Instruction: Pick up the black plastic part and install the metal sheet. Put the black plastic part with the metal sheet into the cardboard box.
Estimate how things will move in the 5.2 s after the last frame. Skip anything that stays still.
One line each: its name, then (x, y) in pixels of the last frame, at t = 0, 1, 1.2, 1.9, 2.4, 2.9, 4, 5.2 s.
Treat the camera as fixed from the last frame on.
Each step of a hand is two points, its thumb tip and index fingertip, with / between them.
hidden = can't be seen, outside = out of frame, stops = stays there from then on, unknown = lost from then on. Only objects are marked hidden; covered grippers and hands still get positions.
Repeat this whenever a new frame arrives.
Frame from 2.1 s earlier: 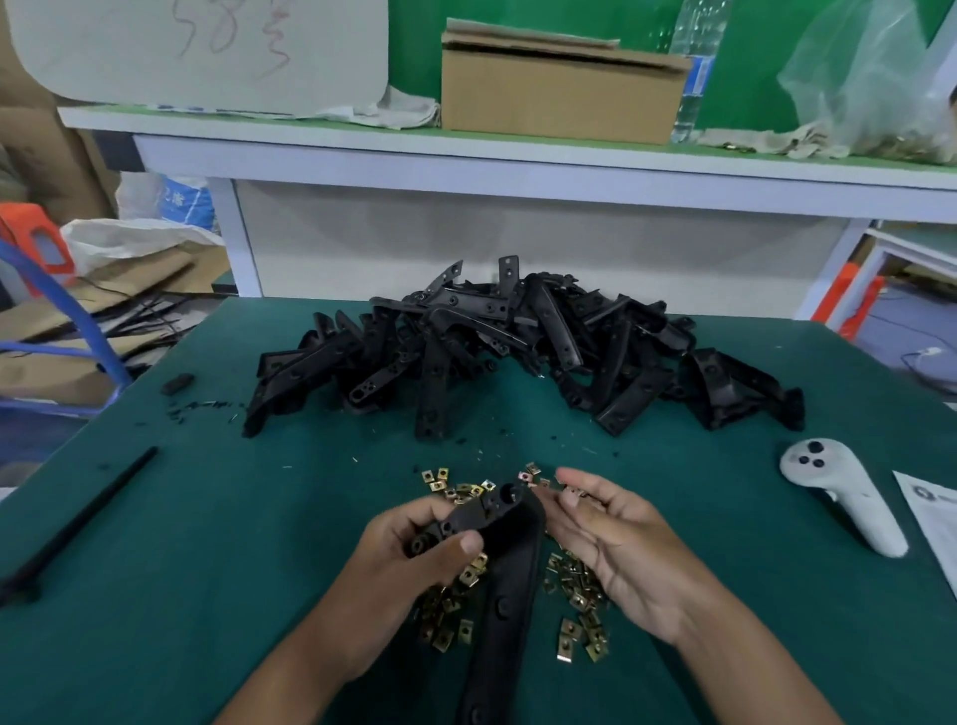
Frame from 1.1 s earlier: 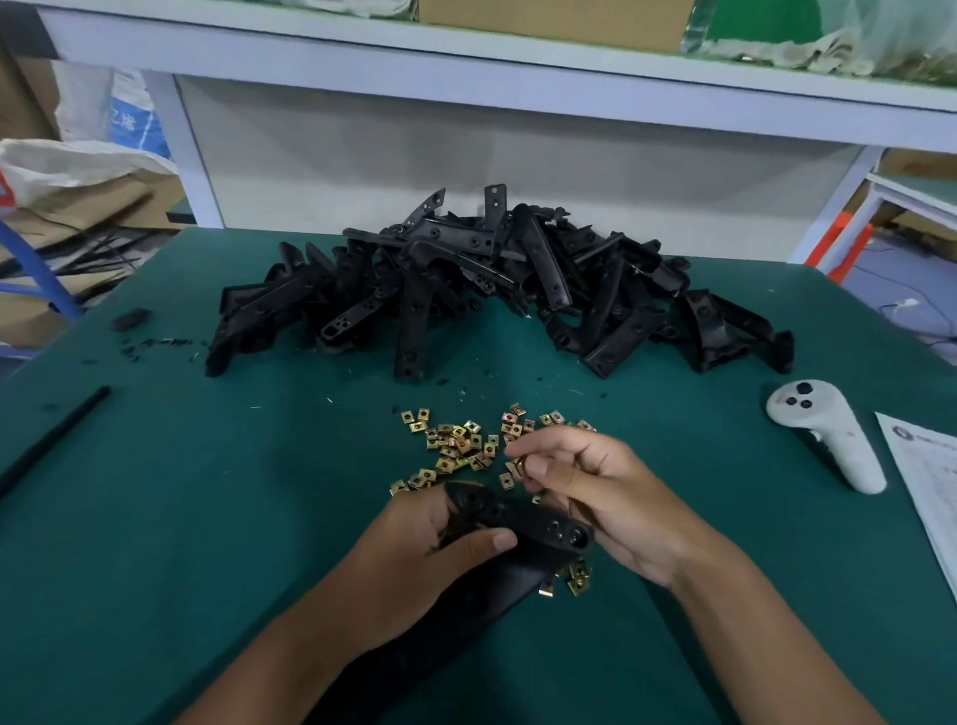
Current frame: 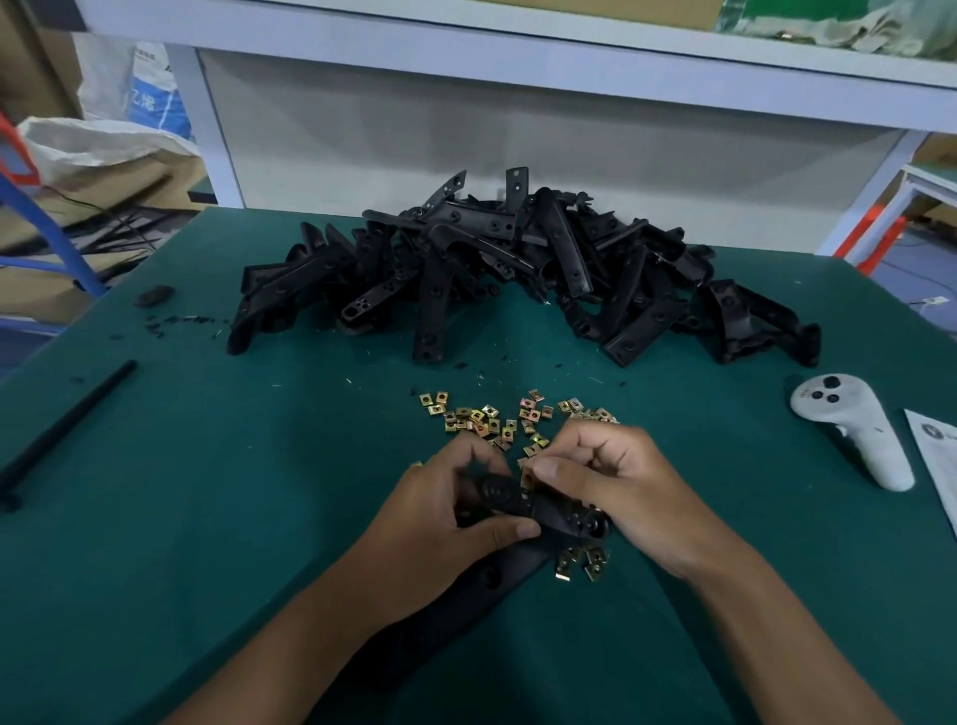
black plastic bracket: (493, 571) (477, 500) (479, 517) (482, 545) (481, 546) (482, 555) (482, 536) hidden
brass metal clip: (528, 472) (454, 423) (461, 439) (483, 462) (485, 462) (490, 469) (481, 451) hidden
brass metal clip: hidden hidden (566, 413) (563, 433) (553, 429) (544, 463) (538, 456) hidden
left hand: (537, 525)/(512, 489) (479, 441)/(466, 424) (505, 469)/(482, 431) (521, 488)/(519, 456) (521, 488)/(518, 453) (524, 498)/(522, 462) (512, 479)/(491, 439) outside
right hand: (530, 462)/(534, 473) (545, 465)/(551, 463) (569, 418)/(559, 412) (559, 421)/(558, 434) (554, 419)/(551, 450) (542, 447)/(532, 448) (529, 473)/(529, 435) outside

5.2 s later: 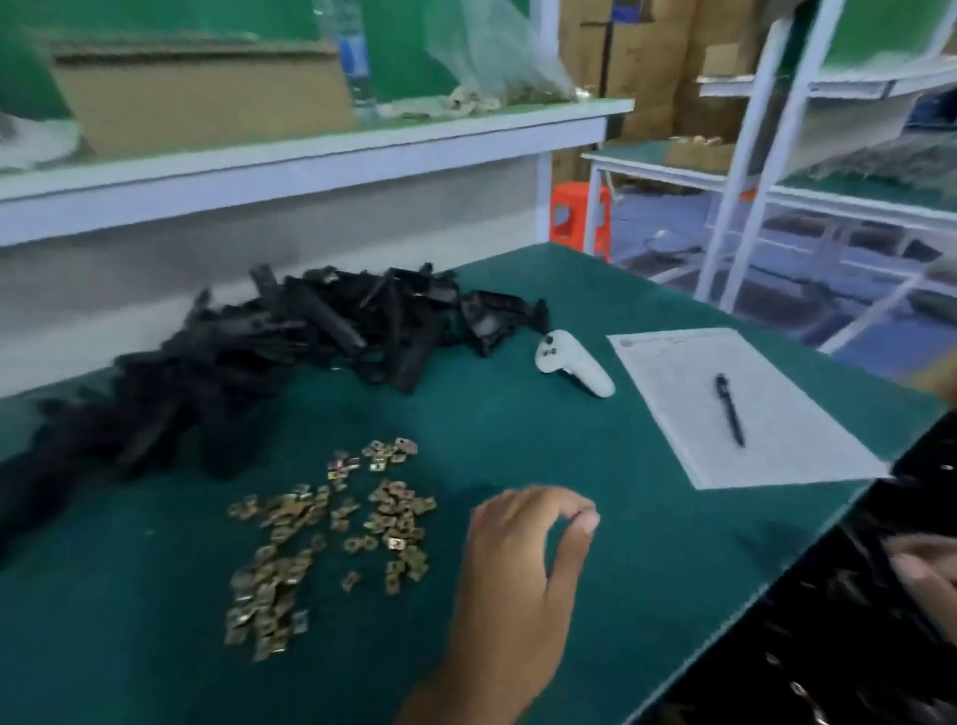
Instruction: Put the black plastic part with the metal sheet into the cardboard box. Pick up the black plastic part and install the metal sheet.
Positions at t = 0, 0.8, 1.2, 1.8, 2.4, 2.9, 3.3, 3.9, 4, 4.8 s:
black plastic bracket: (411, 356) (394, 359) (391, 320) (194, 564) (263, 566) (279, 576) (292, 602) (285, 604) (289, 607) (313, 579)
brass metal clip: hidden hidden hidden hidden (350, 502) (319, 479) (279, 510) (289, 503) (281, 513) (303, 484)
left hand: (589, 514)/(592, 521) (225, 526)/(243, 527) (236, 507)/(248, 520) (133, 525)/(155, 536) (240, 529)/(205, 515) (266, 530)/(261, 551) (274, 529)/(282, 514) (262, 528)/(267, 532) (261, 534)/(272, 534) (295, 538)/(289, 510)
right hand: (841, 573)/(839, 567) (400, 355)/(401, 345) (377, 347)/(373, 329) (295, 503)/(293, 487) (350, 498)/(353, 498) (322, 482)/(309, 478) (280, 503)/(279, 504) (303, 487)/(275, 500) (286, 500)/(273, 519) (304, 491)/(286, 482)

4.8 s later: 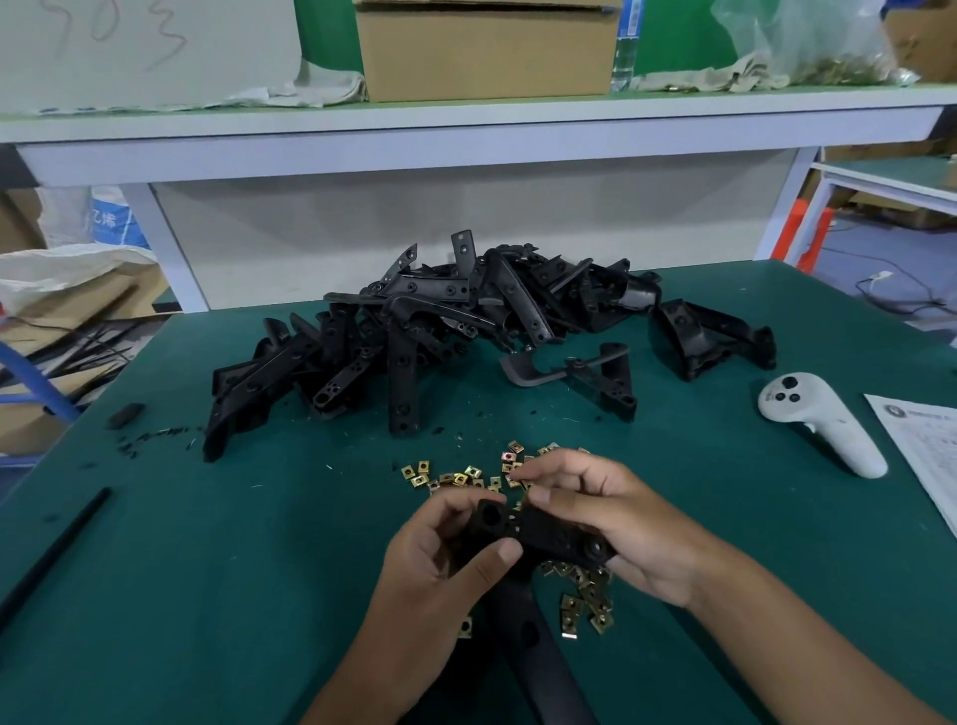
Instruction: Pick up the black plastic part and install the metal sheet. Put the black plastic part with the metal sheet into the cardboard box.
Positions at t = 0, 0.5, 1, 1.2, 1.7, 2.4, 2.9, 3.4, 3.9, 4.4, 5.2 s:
black plastic bracket: (516, 598) (524, 610) (527, 615) (524, 613) (514, 594) (485, 573) (468, 581) (468, 580) (469, 579) (481, 570) (676, 611)
brass metal clip: (526, 487) (524, 507) (530, 522) (529, 522) (501, 513) (474, 494) (480, 493) (478, 494) (471, 491) (462, 486) (599, 529)
brass metal clip: hidden hidden hidden hidden hidden (552, 459) (526, 499) (524, 504) (524, 500) (517, 496) (675, 525)
left hand: (523, 552)/(511, 512) (530, 563)/(520, 522) (538, 577)/(519, 529) (538, 568)/(525, 499) (518, 541)/(506, 499) (486, 512)/(477, 490) (485, 510)/(479, 480) (481, 513)/(476, 485) (476, 510)/(468, 478) (470, 509)/(460, 479) (598, 561)/(579, 515)
right hand: (529, 496)/(507, 478) (528, 504)/(528, 498) (526, 505)/(539, 514) (524, 505)/(535, 521) (538, 485)/(530, 472) (553, 465)/(540, 442) (529, 494)/(526, 473) (525, 503)/(526, 479) (519, 510)/(522, 479) (506, 525)/(534, 469) (664, 546)/(692, 473)

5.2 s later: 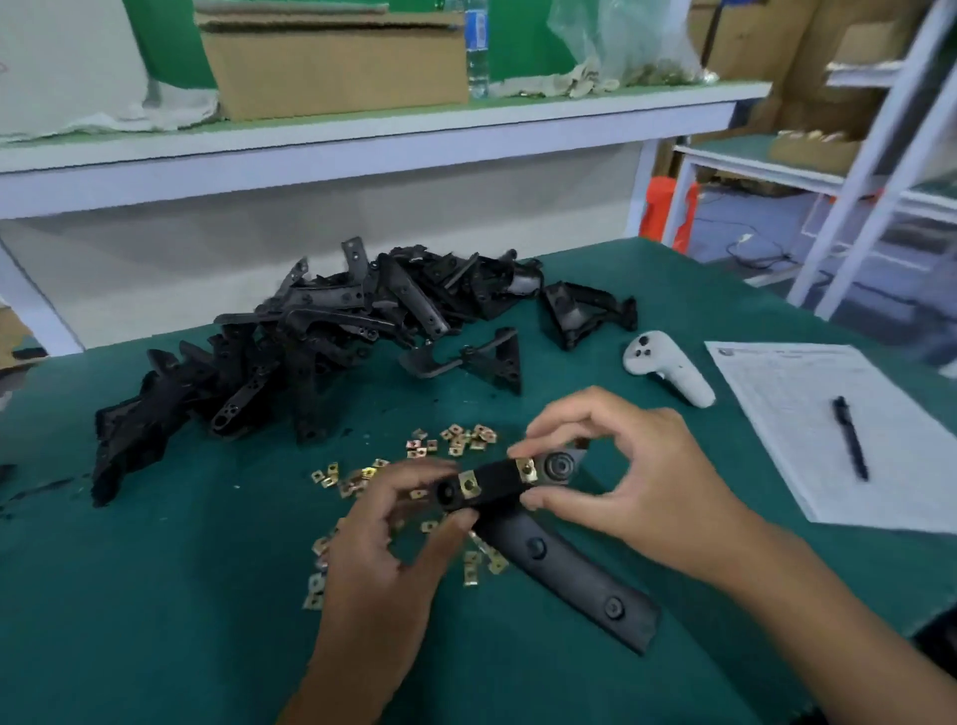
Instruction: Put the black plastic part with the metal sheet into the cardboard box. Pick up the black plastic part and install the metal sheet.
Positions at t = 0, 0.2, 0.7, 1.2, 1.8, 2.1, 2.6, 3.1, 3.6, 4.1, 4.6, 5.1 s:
black plastic bracket: (531, 535) (818, 620) hidden hidden hidden hidden hidden hidden hidden hidden hidden hidden
black plastic bracket: (481, 360) (481, 360) (481, 360) (481, 360) (447, 395) (295, 506) (371, 566) (393, 582) (394, 581) (401, 585) (415, 590) (444, 591)
brass metal clip: (468, 484) (762, 563) hidden hidden hidden hidden hidden hidden hidden hidden hidden hidden
brass metal clip: (526, 469) (844, 562) hidden hidden hidden hidden hidden hidden hidden hidden hidden hidden
brass metal clip: hidden hidden hidden hidden hidden hidden hidden (489, 476) (506, 422) (494, 441) (475, 443) (463, 458)
left hand: (473, 511)/(454, 476) (750, 594)/(734, 547) outside/(938, 642) (251, 497)/(301, 522) (357, 500)/(332, 461) (271, 502)/(283, 465) (371, 511)/(346, 468) (389, 517)/(370, 462) (390, 518)/(376, 473) (394, 522)/(381, 482) (409, 530)/(392, 486) (430, 538)/(410, 499)
right hand: (519, 488)/(531, 425) (824, 587)/(849, 529) outside (532, 405)/(541, 396) (449, 374)/(439, 370) (353, 478)/(333, 470) (483, 522)/(475, 490) (487, 493)/(480, 472) (503, 423)/(498, 438) (491, 437)/(482, 430) (478, 446)/(457, 435) (468, 461)/(443, 454)

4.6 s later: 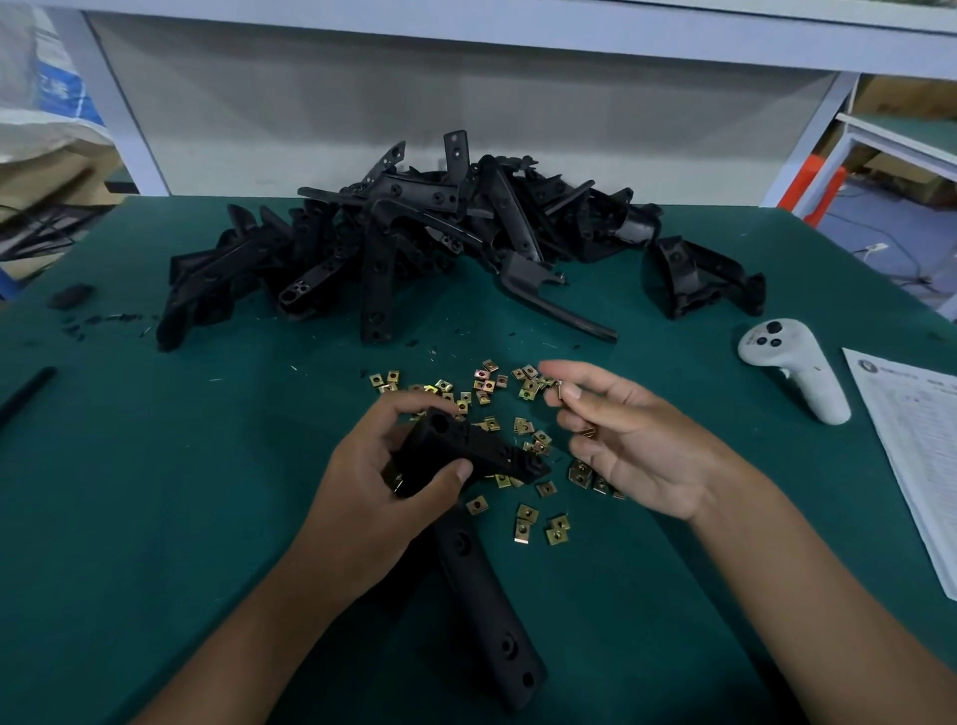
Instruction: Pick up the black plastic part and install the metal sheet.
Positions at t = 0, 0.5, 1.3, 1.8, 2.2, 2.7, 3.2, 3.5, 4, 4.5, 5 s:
black plastic bracket: (456, 528) (488, 539) (500, 545) (508, 553) (509, 554) (500, 505) (466, 497) (469, 504) (470, 520) (470, 527) (469, 541)
brass metal clip: (556, 387) (541, 400) (516, 426) (507, 449) (504, 456) (468, 435) (445, 407) (448, 419) (448, 434) (449, 439) (456, 447)
brass metal clip: hidden hidden hidden hidden hidden hidden (564, 387) (556, 392) (542, 392) (544, 392) (511, 439)
left hand: (466, 463)/(456, 410) (488, 478)/(473, 429) (488, 480)/(493, 415) (494, 497)/(498, 430) (500, 496)/(504, 437) (469, 460)/(465, 430) (441, 434)/(449, 404) (457, 446)/(453, 408) (479, 462)/(466, 424) (485, 482)/(471, 434) (496, 489)/(476, 441)
right hand: (560, 391)/(537, 373) (546, 405)/(520, 389) (521, 423)/(512, 420) (518, 442)/(509, 439) (512, 441)/(505, 446) (568, 442)/(546, 395) (577, 373)/(543, 372) (560, 401)/(534, 365) (550, 403)/(530, 391) (538, 388)/(534, 421) (523, 432)/(500, 420)

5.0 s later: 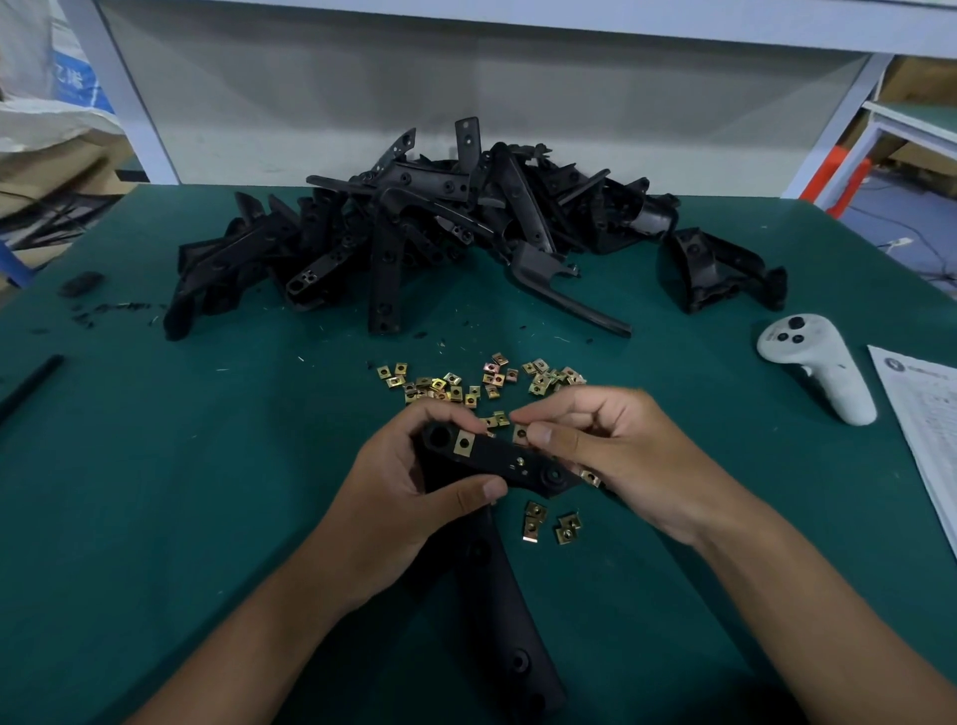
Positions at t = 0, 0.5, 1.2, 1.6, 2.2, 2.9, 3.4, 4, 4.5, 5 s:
black plastic bracket: (476, 538) (472, 536) (453, 505) (457, 505) (467, 518) (472, 529) (473, 530) (470, 529) (461, 537) (478, 512)
brass metal clip: (464, 442) (458, 438) (424, 410) (425, 411) (445, 425) (454, 433) (459, 436) (456, 436) (463, 441) (454, 419)
brass metal clip: (520, 435) (523, 439) (591, 611) (550, 475) (543, 403) (527, 428) (519, 432) (518, 439) (519, 454) (510, 427)
left hand: (505, 487)/(485, 436) (507, 482)/(484, 432) (471, 434)/(445, 398) (467, 441)/(447, 401) (489, 462)/(464, 419) (498, 471)/(474, 423) (499, 473)/(477, 425) (494, 477)/(479, 433) (502, 481)/(486, 442) (486, 441)/(474, 420)
right hand: (533, 428)/(510, 416) (538, 425)/(514, 421) (597, 631)/(565, 545) (549, 466)/(554, 484) (548, 403)/(532, 400) (531, 424)/(514, 411) (531, 427)/(507, 414) (531, 429)/(508, 423) (526, 448)/(514, 444) (497, 460)/(503, 418)

